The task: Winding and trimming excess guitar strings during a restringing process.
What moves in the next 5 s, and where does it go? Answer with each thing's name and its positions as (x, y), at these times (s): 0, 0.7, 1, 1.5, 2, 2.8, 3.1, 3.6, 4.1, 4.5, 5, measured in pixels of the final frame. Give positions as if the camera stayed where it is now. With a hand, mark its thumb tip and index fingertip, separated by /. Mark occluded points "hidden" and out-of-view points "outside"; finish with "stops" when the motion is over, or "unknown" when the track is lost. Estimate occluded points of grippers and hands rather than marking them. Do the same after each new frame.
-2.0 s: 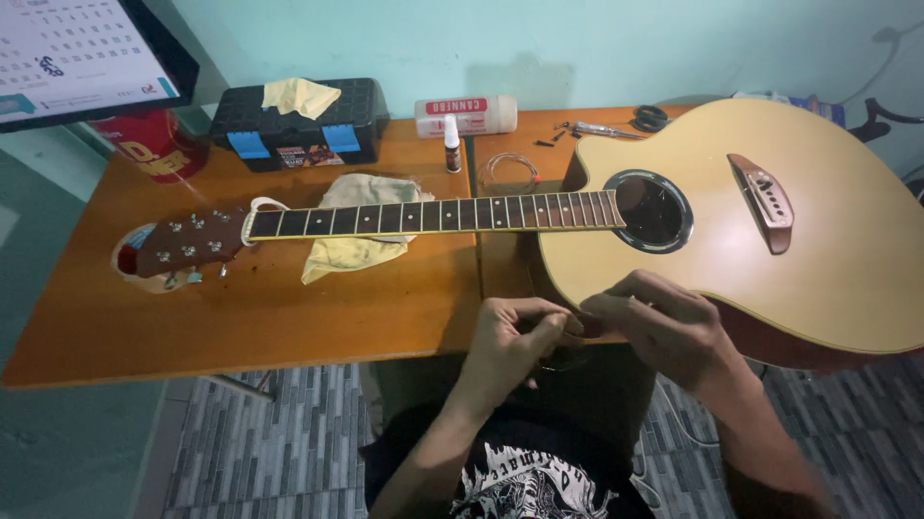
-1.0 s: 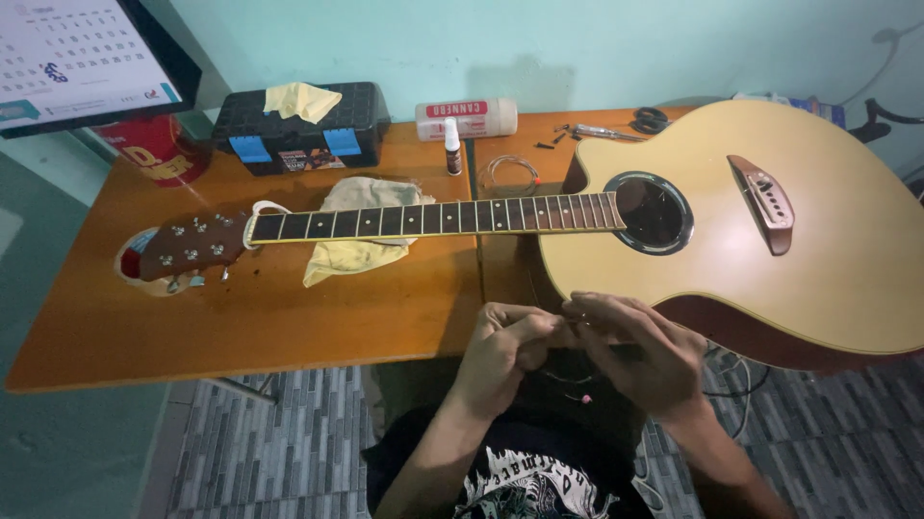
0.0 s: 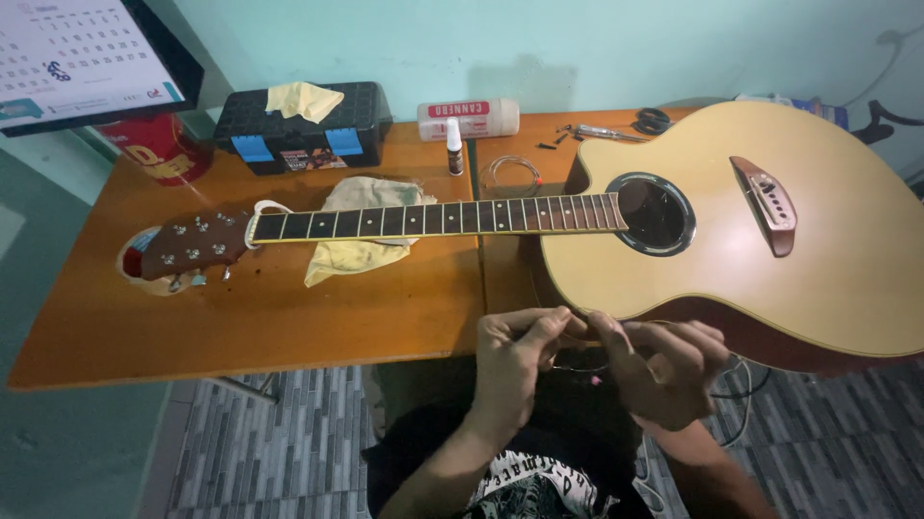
thin guitar string with pink ball end: (577, 347) (579, 310) (585, 311) (587, 321) (566, 347) (563, 352) (568, 349) (564, 354) (562, 357) (570, 357) (578, 344)
left hand: (564, 316)/(578, 323) (578, 317)/(586, 329) (584, 302)/(585, 315) (584, 321)/(589, 326) (580, 334)/(580, 336) (575, 335)/(575, 340) (574, 333)/(575, 338) (581, 329)/(583, 339) (586, 336)/(583, 349) (568, 329)/(577, 338) (578, 317)/(593, 324)
right hand: (597, 313)/(628, 334) (600, 326)/(601, 301) (601, 316)/(600, 303) (596, 320)/(589, 304) (596, 358)/(575, 350) (597, 362)/(563, 344) (600, 354)/(572, 337) (585, 349)/(563, 334) (596, 369)/(571, 359) (595, 341)/(599, 309) (597, 323)/(611, 295)

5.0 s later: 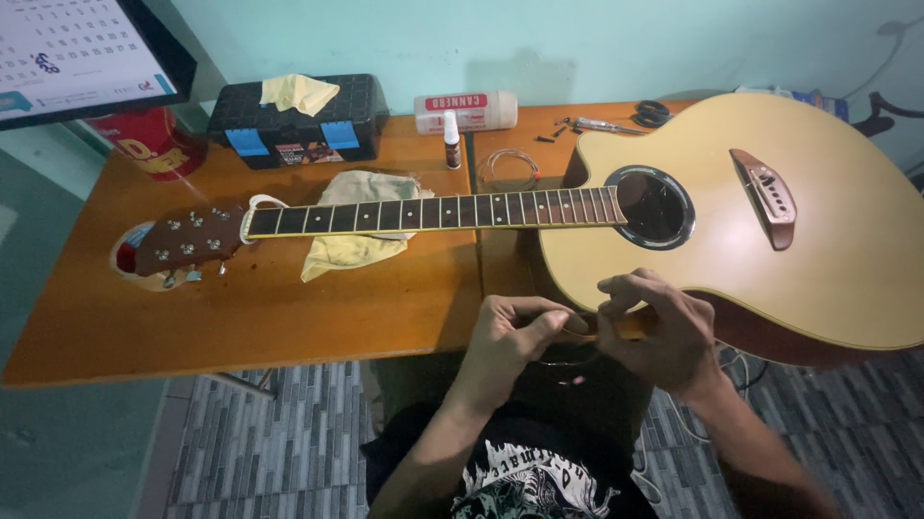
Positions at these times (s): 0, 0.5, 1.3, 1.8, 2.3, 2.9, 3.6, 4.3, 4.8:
thin guitar string with pink ball end: (575, 337) (579, 317) (550, 295) (552, 294) (573, 301) (569, 290) (563, 301) (582, 303) (565, 299)
left hand: (575, 311)/(590, 318) (537, 295)/(553, 298) (492, 280)/(515, 267) (497, 278)/(513, 265) (525, 289)/(549, 293) (513, 283)/(533, 275) (508, 275)/(529, 261) (535, 291)/(564, 298) (539, 296)/(570, 302)
right hand: (594, 317)/(608, 288) (625, 299)/(642, 259) (580, 326)/(567, 327) (604, 321)/(590, 316) (590, 338)/(570, 312) (674, 320)/(649, 309) (618, 319)/(609, 308) (626, 291)/(629, 291) (610, 295)/(610, 295)

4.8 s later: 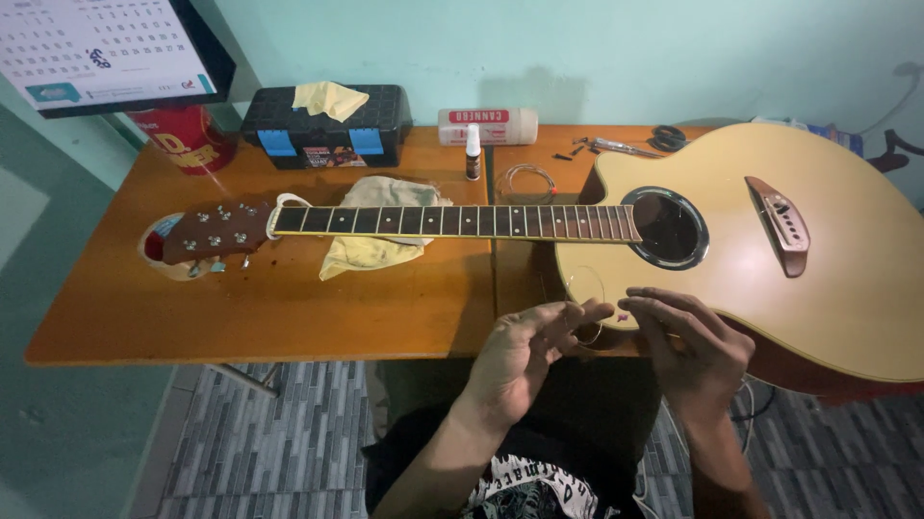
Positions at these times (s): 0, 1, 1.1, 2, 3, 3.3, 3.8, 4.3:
thin guitar string with pink ball end: (585, 307) (610, 315) (611, 315) (606, 316) (612, 329) (595, 308) (605, 310) (627, 320)
left hand: (559, 303)/(590, 310) (571, 315)/(579, 306) (569, 316)/(582, 306) (564, 312)/(566, 300) (571, 317)/(583, 310) (551, 307)/(560, 296) (568, 311)/(577, 302) (587, 316)/(595, 304)
right hand: (630, 305)/(629, 306) (621, 330)/(635, 321) (631, 322)/(638, 312) (617, 337)/(626, 335) (636, 328)/(681, 292) (668, 328)/(692, 275) (628, 324)/(619, 311) (660, 322)/(693, 329)

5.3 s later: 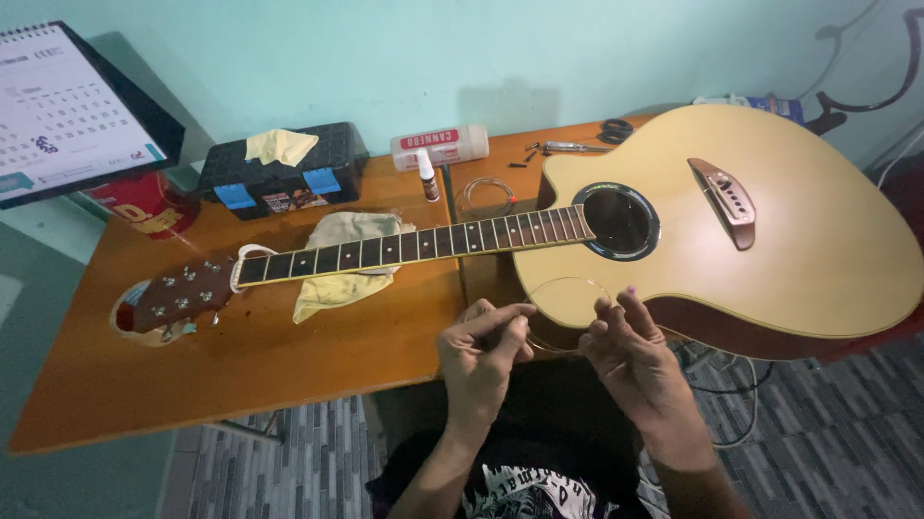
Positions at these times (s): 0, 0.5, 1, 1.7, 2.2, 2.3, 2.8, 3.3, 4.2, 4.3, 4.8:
thin guitar string with pink ball end: (567, 316) (582, 330) (583, 335) (584, 330) (598, 346) (595, 344) (595, 343) (594, 332) (479, 174) (479, 186) hidden
left hand: (522, 320)/(534, 312) (558, 340)/(568, 323) (550, 338)/(559, 324) (546, 338)/(558, 329) (572, 349)/(581, 335) (569, 346)/(579, 331) (570, 346)/(580, 337) (574, 348)/(582, 325) (476, 151)/(487, 153) (478, 171)/(479, 173) (507, 134)/(514, 141)
right hand: (613, 324)/(624, 297) (607, 316)/(611, 305) (618, 327)/(603, 310) (634, 310)/(628, 297) (617, 316)/(625, 314) (617, 320)/(609, 303) (606, 321)/(605, 316) (609, 306)/(617, 306) (673, 307)/(661, 312) (678, 308)/(666, 309) (667, 312)/(654, 313)

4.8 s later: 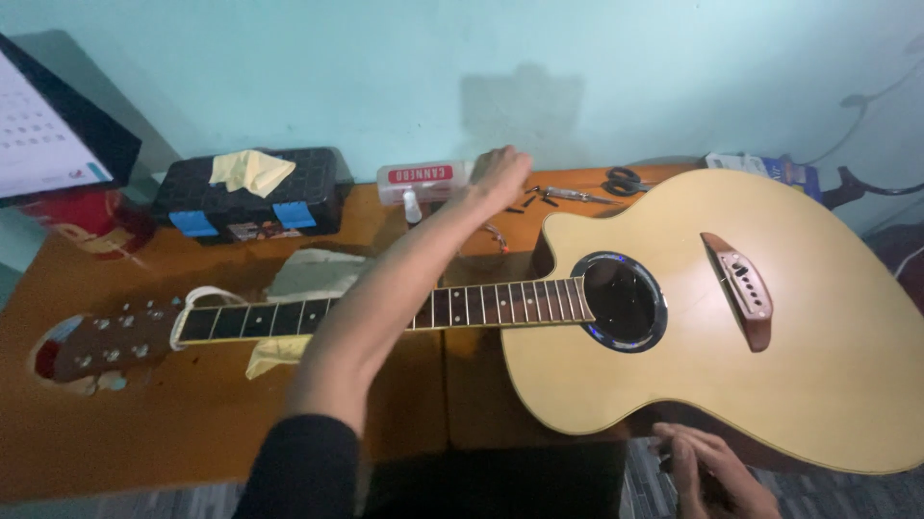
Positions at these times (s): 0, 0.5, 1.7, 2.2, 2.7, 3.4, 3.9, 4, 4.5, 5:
thin guitar string with pink ball end: hidden hidden (756, 268) (681, 252) (587, 257) (524, 287) (522, 278) (522, 275) (522, 271) (530, 274)
clear-handled screwdriver: (573, 195) (578, 198) outside (869, 247) (818, 244) (700, 272) (683, 253) (752, 228) (765, 261) (793, 233)
left hand: (507, 181)/(514, 190) (552, 183)/(554, 187) (767, 275)/(741, 275) (629, 241)/(624, 249) (436, 258)/(457, 242) (323, 282)/(349, 281) (326, 285)/(348, 287) (325, 284)/(343, 286) (322, 279)/(345, 279) (333, 282)/(354, 282)
right hand: (673, 436)/(658, 431) (734, 458)/(713, 452) (835, 254)/(851, 254) (800, 253)/(811, 247) (771, 253)/(794, 247) (701, 273)/(722, 265) (693, 274)/(709, 252) (729, 248)/(758, 233) (746, 268)/(753, 262) (771, 257)/(773, 258)

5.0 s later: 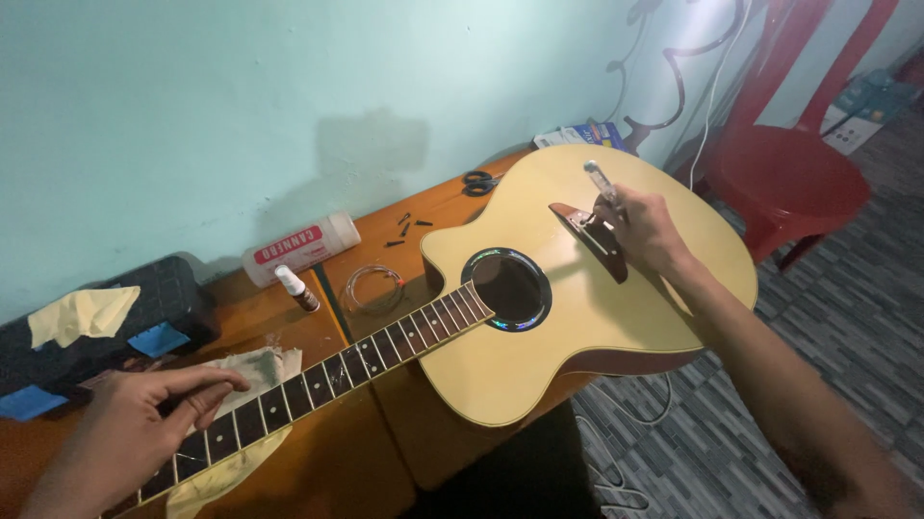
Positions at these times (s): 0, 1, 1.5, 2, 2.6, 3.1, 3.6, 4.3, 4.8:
thin guitar string with pink ball end: (419, 303) (401, 314) (416, 302) (410, 325) (474, 302) (448, 329) (419, 328) (396, 318) (452, 282)
clear-handled screwdriver: (603, 186) (405, 227) (421, 229) stops
left hand: (221, 398)/(246, 387) (220, 401)/(245, 389) (222, 385)/(241, 385) (83, 456)/(104, 486) outside outside (173, 483)/(200, 479) (135, 409)/(141, 404) (329, 335)/(333, 325)
right hand: (598, 210)/(600, 210) (429, 226)/(427, 228) (389, 244)/(370, 234) (292, 401)/(297, 401) (575, 258)/(567, 256) (609, 181)/(601, 189) (584, 184)/(559, 192) (585, 221)/(582, 222) (595, 203)/(590, 201)

